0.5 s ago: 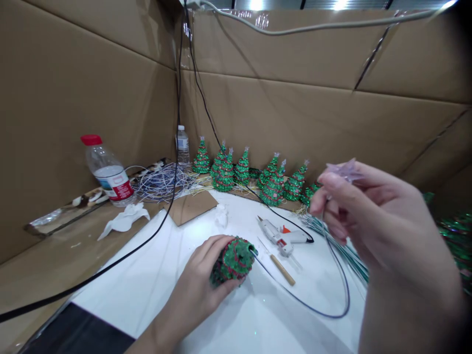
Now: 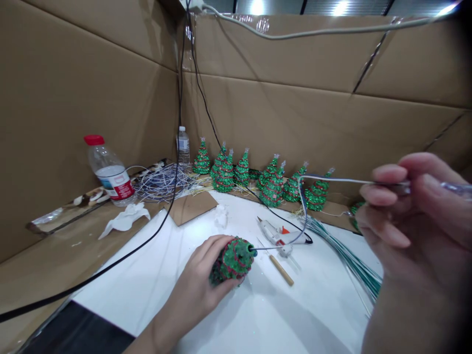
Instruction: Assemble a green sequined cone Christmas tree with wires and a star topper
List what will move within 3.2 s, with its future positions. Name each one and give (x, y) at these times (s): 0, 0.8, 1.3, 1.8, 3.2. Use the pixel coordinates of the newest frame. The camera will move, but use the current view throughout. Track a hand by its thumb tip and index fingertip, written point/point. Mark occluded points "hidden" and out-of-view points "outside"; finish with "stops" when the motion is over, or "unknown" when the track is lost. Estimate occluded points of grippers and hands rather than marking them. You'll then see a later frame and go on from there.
clear star topper with wire: (454, 189) (384, 199) (366, 198) (356, 200) (345, 189)
left hand: (236, 277)/(236, 242) (233, 268)/(232, 234) (233, 264)/(229, 230) (237, 251)/(229, 205) (249, 204)/(250, 199)
right hand: (398, 179)/(392, 152) (359, 189)/(379, 161) (341, 197)/(357, 172) (331, 201)/(338, 183) (354, 189)/(350, 165)

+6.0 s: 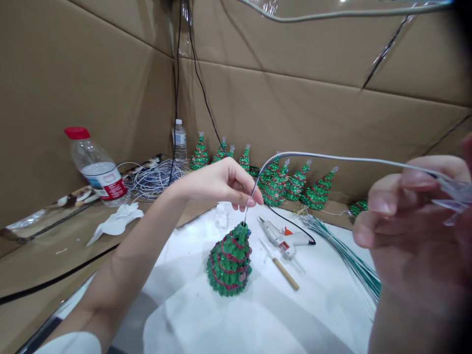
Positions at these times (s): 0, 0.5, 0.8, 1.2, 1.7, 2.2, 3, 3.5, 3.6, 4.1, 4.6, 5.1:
green sequined Christmas tree: (230, 264) (230, 264) (230, 264) (230, 264) (230, 264) (230, 264) (230, 264) (230, 264) (230, 264) (233, 266) (237, 262) (239, 246)
clear star topper with wire: (456, 199) (437, 199) (444, 194) (396, 185) (368, 186) (317, 185) (296, 190) (281, 195) (279, 195) (283, 193) (301, 208) (323, 283)
left hand: (254, 207)/(261, 209) (267, 203)/(264, 193) (264, 195)/(267, 194) (264, 213)/(275, 201) (271, 218)/(268, 216) (276, 221)/(273, 214) (268, 210)/(263, 207) (258, 218)/(256, 213) (254, 218)/(258, 207) (241, 283)/(237, 225) (240, 270)/(237, 238) (244, 252)/(239, 228)

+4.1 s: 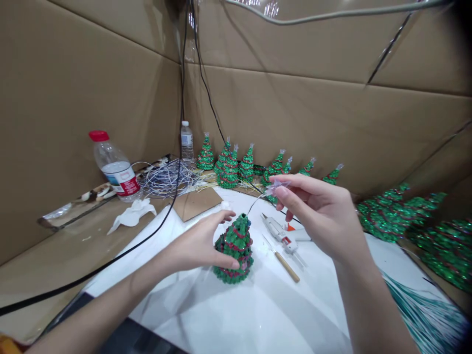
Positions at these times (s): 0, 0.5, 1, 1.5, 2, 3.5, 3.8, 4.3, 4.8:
green sequined Christmas tree: (234, 252) (238, 249) (238, 233) (235, 233) (218, 214) (225, 220) (218, 215) (219, 222) (223, 264)
clear star topper with wire: (277, 185) (285, 194) (288, 243) (255, 221) (162, 184) (179, 189) (168, 191) (158, 178) (213, 185)
left hand: (240, 267)/(238, 218) (241, 258)/(238, 229) (244, 239)/(239, 218) (240, 240)/(237, 216) (202, 206)/(204, 200) (205, 209)/(213, 211) (198, 205)/(205, 202) (206, 217)/(203, 202) (210, 265)/(226, 232)
right hand: (278, 192)/(270, 182) (288, 206)/(277, 195) (300, 261)/(285, 244) (274, 233)/(253, 224) (282, 208)/(267, 187) (248, 241)/(245, 239) (253, 247)/(249, 251) (258, 235)/(259, 244) (254, 247)/(250, 250)

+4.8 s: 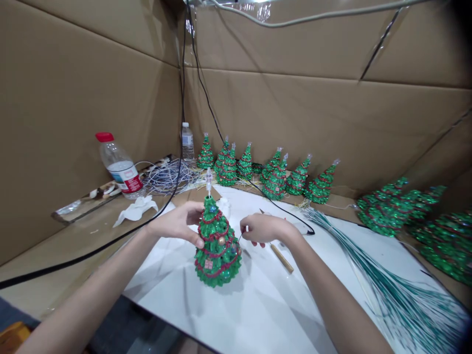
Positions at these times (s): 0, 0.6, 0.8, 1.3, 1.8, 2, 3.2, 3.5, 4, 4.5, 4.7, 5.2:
green sequined Christmas tree: (216, 250) (210, 246) (213, 248) (218, 247) (230, 238) stops
clear star topper with wire: (209, 180) (223, 189) (222, 201) (234, 200) (234, 199) (234, 199) (246, 194) stops
white hot glue gun: (292, 225) (292, 225) (292, 225) (292, 225) (292, 225) (277, 225) (286, 225) (284, 230) (277, 240) (258, 233) (259, 235) (259, 236)
left hand: (204, 249)/(220, 222) (187, 239)/(226, 233) (192, 228)/(222, 234) (194, 228)/(231, 237) (193, 255)/(230, 216) (208, 261)/(227, 227) (246, 198)/(244, 198) (243, 198)/(240, 199) (238, 196)/(240, 198) stops
right hand: (249, 238)/(245, 241) (247, 252)/(245, 255) (248, 258)/(247, 259) (249, 263)/(248, 267) (277, 227)/(266, 222) (284, 224)/(283, 215) (298, 232)/(300, 232) (297, 235)/(300, 239) (292, 241)/(297, 243) (281, 242)/(286, 242) (282, 244)/(285, 243) (282, 242)/(282, 243)

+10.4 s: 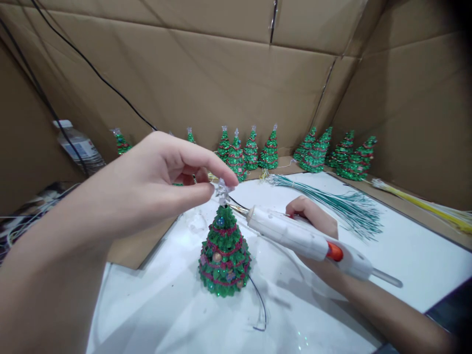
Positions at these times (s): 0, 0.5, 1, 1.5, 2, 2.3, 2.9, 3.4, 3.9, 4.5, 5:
left hand: (221, 186)/(237, 191) (230, 196)/(233, 193) (229, 196)/(240, 190) (225, 194)/(241, 191) (223, 193)/(239, 192) (224, 194)/(237, 191) (224, 194)/(237, 191) (224, 195)/(238, 192) (224, 193)/(238, 192) (229, 194)/(237, 188) (227, 191)/(232, 186)

